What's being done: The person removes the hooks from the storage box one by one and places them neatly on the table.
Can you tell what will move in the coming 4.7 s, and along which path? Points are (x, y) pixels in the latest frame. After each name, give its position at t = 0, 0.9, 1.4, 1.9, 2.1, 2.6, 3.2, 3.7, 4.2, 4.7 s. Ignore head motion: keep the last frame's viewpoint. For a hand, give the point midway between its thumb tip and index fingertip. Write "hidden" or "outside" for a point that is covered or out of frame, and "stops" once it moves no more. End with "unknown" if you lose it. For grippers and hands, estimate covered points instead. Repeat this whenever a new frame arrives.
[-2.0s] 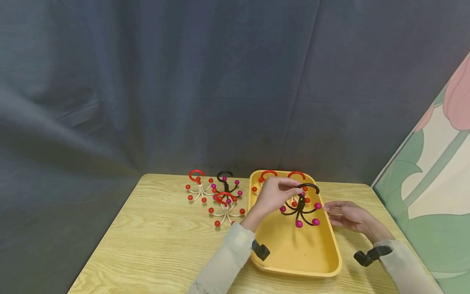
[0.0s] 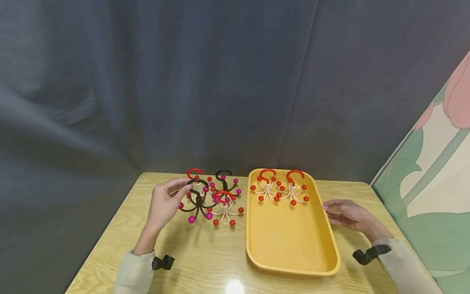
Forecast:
left hand: (197, 185) (196, 191) (195, 192) (194, 193) (193, 193) (192, 192) (192, 194) (200, 182) (225, 171) (252, 166)

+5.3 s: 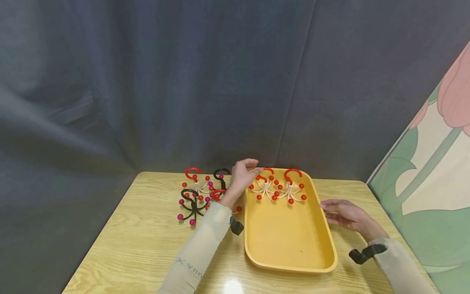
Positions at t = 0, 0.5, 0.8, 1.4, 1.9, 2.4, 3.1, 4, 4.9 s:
red and white multi-prong hook with red beads: (266, 185) (266, 185) (266, 186) (266, 185) (267, 185) (267, 182) (268, 179) (250, 191) (231, 214)
left hand: (266, 166) (267, 169) (267, 170) (268, 173) (269, 171) (271, 167) (270, 161) (249, 174) (230, 197)

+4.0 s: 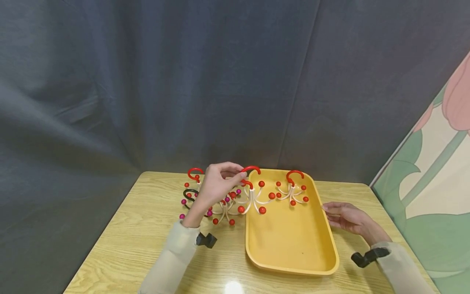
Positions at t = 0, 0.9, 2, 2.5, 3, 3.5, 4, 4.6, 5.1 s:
red and white multi-prong hook with red beads: (252, 192) (233, 214) (222, 230) stops
left hand: (251, 175) (232, 198) (223, 215) (223, 218) (222, 219) (223, 220) (228, 210) (254, 187) (276, 169)

